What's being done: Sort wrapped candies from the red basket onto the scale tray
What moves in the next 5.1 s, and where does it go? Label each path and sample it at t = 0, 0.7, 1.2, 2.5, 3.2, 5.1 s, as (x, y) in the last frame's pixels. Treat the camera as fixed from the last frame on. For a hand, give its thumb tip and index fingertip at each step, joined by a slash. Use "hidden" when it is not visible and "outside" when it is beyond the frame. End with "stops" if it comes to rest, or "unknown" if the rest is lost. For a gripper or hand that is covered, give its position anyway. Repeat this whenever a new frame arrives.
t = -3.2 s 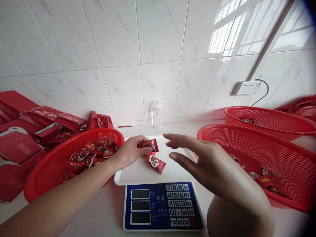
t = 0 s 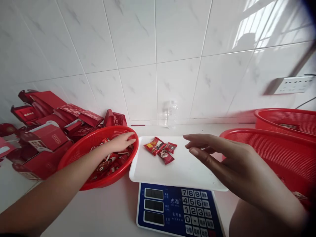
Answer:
dark red packet with white flower label: (166, 156) (166, 156) (166, 156) (166, 156) (166, 156) (146, 162)
small bright red candy with gold print: hidden hidden hidden (158, 144) (177, 160) (177, 160)
left hand: (138, 139)/(138, 136) (111, 155)/(111, 153) (117, 159)/(117, 154) (167, 146)/(166, 143) (148, 141)/(152, 134) unknown
right hand: (190, 147)/(182, 141) (178, 150)/(173, 144) (176, 151)/(171, 146) (194, 124)/(195, 119) (196, 126)/(200, 119) (159, 167)/(150, 160)

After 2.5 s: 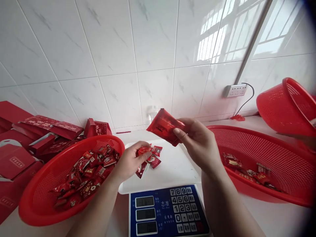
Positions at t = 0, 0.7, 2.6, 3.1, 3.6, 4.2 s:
dark red packet with white flower label: (154, 161) (154, 161) (134, 171) (139, 168) (133, 172) (141, 174)
large red snack packet: (166, 127) (167, 126) hidden hidden (51, 158) (46, 159)
small bright red candy with gold print: (144, 151) (163, 163) stops
left hand: (153, 151)/(152, 148) (135, 148)/(138, 141) unknown
right hand: (173, 128)/(174, 123) (175, 130)/(177, 123) (148, 173)/(138, 167) (155, 173)/(145, 163) (147, 179)/(141, 171) (156, 156)/(152, 153)

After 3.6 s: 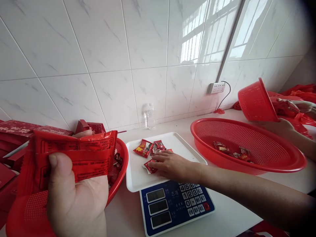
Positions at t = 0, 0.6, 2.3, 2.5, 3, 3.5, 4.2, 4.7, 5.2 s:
dark red packet with white flower label: (150, 167) (162, 166) (162, 166) (168, 167) (165, 152) (168, 153) (172, 156) stops
red and yellow snack packet: (144, 148) (144, 148) (144, 148) (144, 148) (144, 148) (144, 148) (152, 160) (162, 170) (162, 170)
large red snack packet: (72, 159) (70, 160) hidden (102, 155) (105, 154) (105, 156) (111, 157) (114, 158) (116, 157)
small bright red candy with gold print: (160, 164) (160, 164) (160, 164) (160, 164) (173, 148) (166, 143) (174, 140) stops
dark red and silver candy: (149, 158) (149, 158) (149, 158) (149, 158) (149, 158) (149, 158) (149, 158) (153, 141) (151, 147)
left hand: (64, 145)/(65, 118) (61, 146)/(79, 127) unknown
right hand: (155, 174)/(147, 167) (160, 151)/(154, 149) (167, 154)/(159, 151) (165, 173)/(156, 164) (170, 153)/(161, 146) (168, 143)/(158, 141) (152, 162)/(142, 159) (156, 144)/(153, 139) (147, 165)/(140, 146)

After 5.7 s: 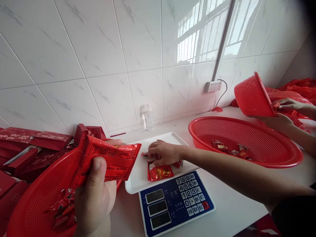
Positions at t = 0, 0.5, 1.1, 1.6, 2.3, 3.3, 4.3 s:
red and yellow snack packet: (160, 172) (156, 172) (153, 168) stops
small bright red candy with gold print: (165, 141) (165, 141) (152, 146) (149, 144) (149, 148) (148, 141) (152, 151)
left hand: (101, 150)/(117, 148) (108, 149)/(122, 150) (106, 149)/(120, 149) (103, 151)/(116, 150) (103, 152)/(118, 151) (103, 151)/(121, 148) (108, 152)/(122, 151)
right hand: (151, 168)/(149, 161) (158, 180)/(146, 158) (152, 149)/(149, 143) (151, 145)/(152, 144) (148, 148)/(151, 152) (146, 142)/(148, 146) (153, 149)/(155, 157)

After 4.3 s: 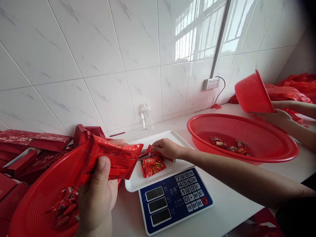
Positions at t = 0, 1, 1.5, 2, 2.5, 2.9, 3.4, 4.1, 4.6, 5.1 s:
red and yellow snack packet: (153, 166) (153, 166) (153, 166) (153, 166) (151, 169) (157, 164) (160, 165) stops
large red snack packet: (109, 161) (109, 160) (113, 160) (113, 161) (111, 161) (111, 161) (112, 160) (117, 146) (123, 153) (129, 150)
small bright red candy with gold print: (150, 149) (156, 141) (162, 147) hidden hidden hidden hidden hidden hidden hidden
dark red and silver candy: (143, 155) (143, 155) (143, 155) (143, 155) (144, 154) (145, 153) (147, 156) (149, 141) (147, 146) (148, 153)
left hand: (106, 151)/(120, 149) (110, 150)/(122, 147) (117, 149)/(127, 149) (114, 150)/(127, 149) (113, 149)/(125, 148) (114, 150)/(128, 149) (115, 149)/(127, 148) (122, 139)/(123, 136) (135, 144)/(133, 143) (140, 144)/(143, 146)
right hand: (152, 148)/(154, 156) (154, 144)/(156, 145) (164, 152)/(165, 154) (156, 153)/(152, 144) (144, 173)/(137, 157) (151, 167)/(143, 158) (147, 155)/(146, 152) (149, 149)/(151, 138) (147, 156)/(150, 152) (150, 155)/(160, 165)

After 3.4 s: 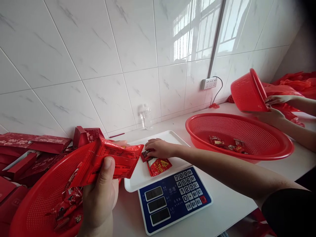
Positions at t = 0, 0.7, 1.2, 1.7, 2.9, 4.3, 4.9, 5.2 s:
dark red packet with white flower label: (158, 158) (158, 158) (158, 158) (158, 158) (158, 158) (158, 158) (158, 158) (151, 160)
large red snack packet: (110, 161) (115, 147) (122, 153) (127, 150) (113, 150) (112, 153) (110, 154) (109, 154)
dark red and silver candy: (146, 156) (146, 141) (144, 146) (146, 152) (138, 149) stops
left hand: (113, 149)/(125, 148) (121, 140)/(122, 137) (133, 145)/(132, 143) (138, 145)/(141, 146) (116, 139)/(117, 138) (117, 145)/(122, 149) (116, 145)/(120, 149) (115, 145)/(119, 149)
right hand: (146, 155)/(145, 152) (147, 149)/(149, 138) (145, 156)/(148, 152) (148, 155)/(158, 165) (153, 172)/(144, 151) (199, 123)/(197, 120) (169, 137)/(168, 128) (153, 160)/(147, 144)

